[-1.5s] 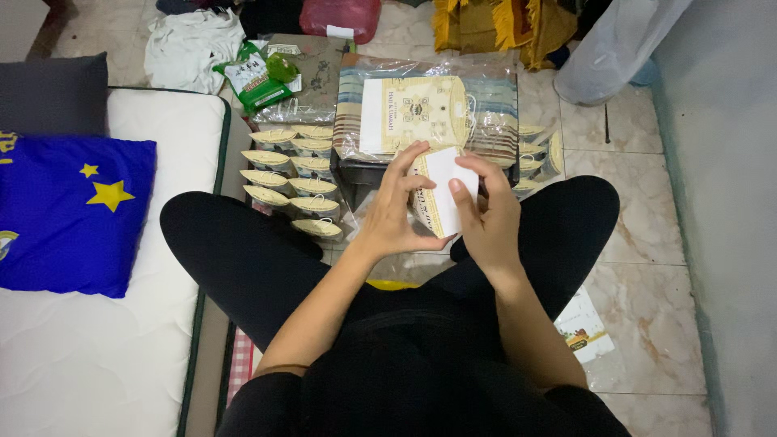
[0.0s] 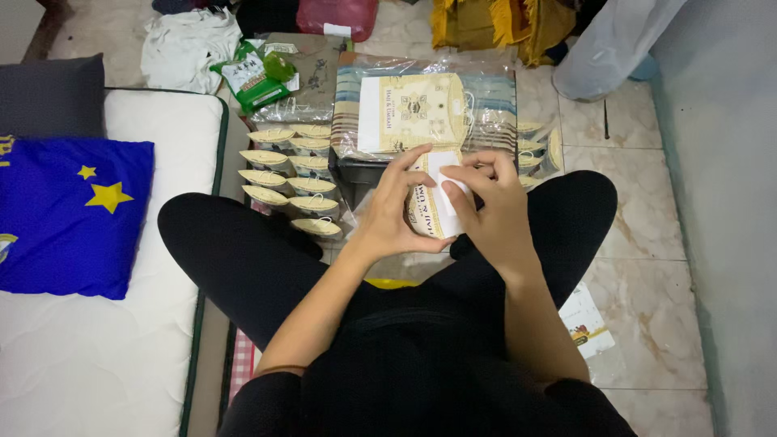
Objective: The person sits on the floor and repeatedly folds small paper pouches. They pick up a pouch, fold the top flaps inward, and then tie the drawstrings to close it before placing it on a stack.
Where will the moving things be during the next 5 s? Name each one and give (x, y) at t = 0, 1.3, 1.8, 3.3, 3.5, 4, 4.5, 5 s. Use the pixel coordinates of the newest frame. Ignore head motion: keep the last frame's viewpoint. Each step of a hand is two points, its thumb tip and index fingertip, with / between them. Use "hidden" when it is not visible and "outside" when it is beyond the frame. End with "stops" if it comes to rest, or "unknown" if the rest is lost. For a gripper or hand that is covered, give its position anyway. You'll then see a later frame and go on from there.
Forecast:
cream printed paper pouch: (436, 194) (420, 206) (434, 168) (434, 167) (409, 150) (425, 151) (429, 155) (426, 159)
left hand: (449, 241)/(430, 183) (418, 249)/(419, 168) (450, 221)/(429, 157) (439, 207)/(429, 163) (427, 200)/(429, 166) (429, 198)/(426, 162) (430, 200)/(425, 164) (425, 195)/(414, 153)
right hand: (445, 187)/(445, 172) (446, 197)/(450, 187) (466, 166)/(474, 170) (474, 153)/(478, 168) (470, 157)/(474, 160) (461, 166)/(458, 149) (464, 168)/(457, 146) (462, 162)/(472, 149)

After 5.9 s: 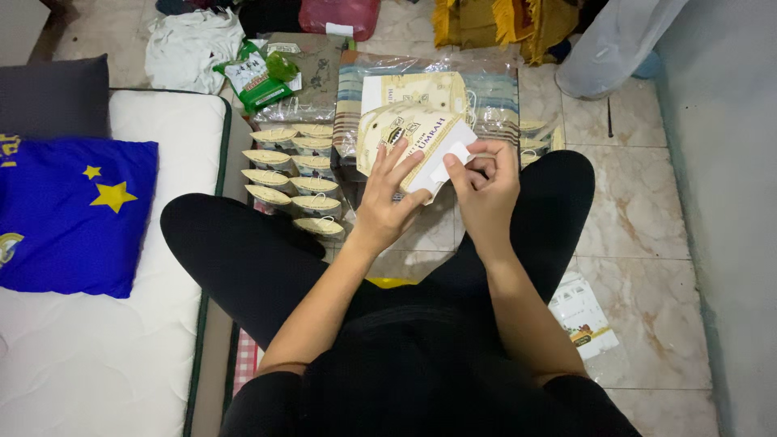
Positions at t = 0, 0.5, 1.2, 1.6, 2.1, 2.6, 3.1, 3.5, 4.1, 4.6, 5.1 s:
cream printed paper pouch: (415, 148) (432, 161) (422, 179) (420, 184) (423, 187) (413, 175) (401, 146) (440, 166) (428, 174) (422, 181) (420, 178)
left hand: (426, 199)/(423, 193) (426, 198)/(405, 174) (409, 183)/(397, 150) (401, 189)/(399, 159) (407, 193)/(404, 164) (365, 158)/(369, 147) (329, 154)/(371, 138) (377, 159)/(351, 137) (418, 189)/(402, 145) (405, 166)/(397, 147) (408, 170)/(396, 155)
right hand: (449, 157)/(469, 148) (462, 161)/(475, 133) (434, 177)/(442, 152) (436, 191)/(440, 158) (438, 194)/(444, 158) (449, 173)/(471, 133) (423, 184)/(479, 145) (460, 173)/(490, 128) (458, 171)/(498, 126) (448, 167)/(454, 145) (443, 170)/(453, 146)

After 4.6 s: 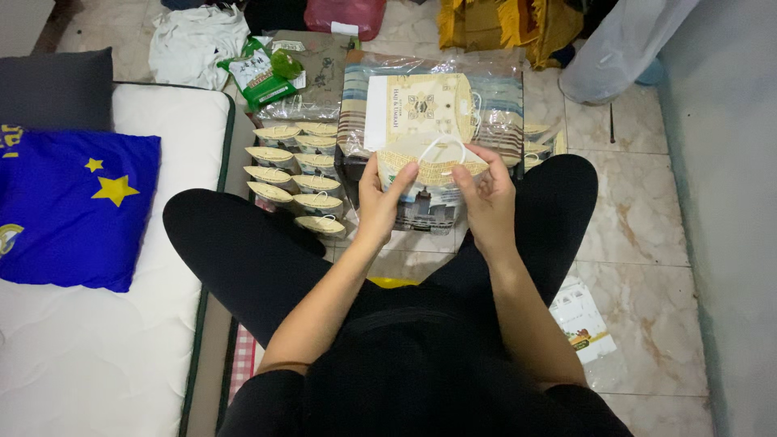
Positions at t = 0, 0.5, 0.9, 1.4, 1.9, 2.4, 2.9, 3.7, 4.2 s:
left hand: (413, 167)/(405, 147) (415, 171)/(403, 155) (404, 167)/(402, 154) (409, 164)/(407, 156) (392, 175)/(406, 170) (439, 201)/(425, 156) (434, 200)/(429, 161) (430, 206)/(420, 157) (418, 217)/(434, 196)
right hand: (456, 168)/(462, 146) (451, 171)/(461, 147) (464, 166)/(453, 156) (455, 167)/(460, 156) (469, 169)/(464, 151) (480, 162)/(502, 141) (451, 170)/(458, 167) (489, 198)/(490, 190) (459, 192)/(452, 170)

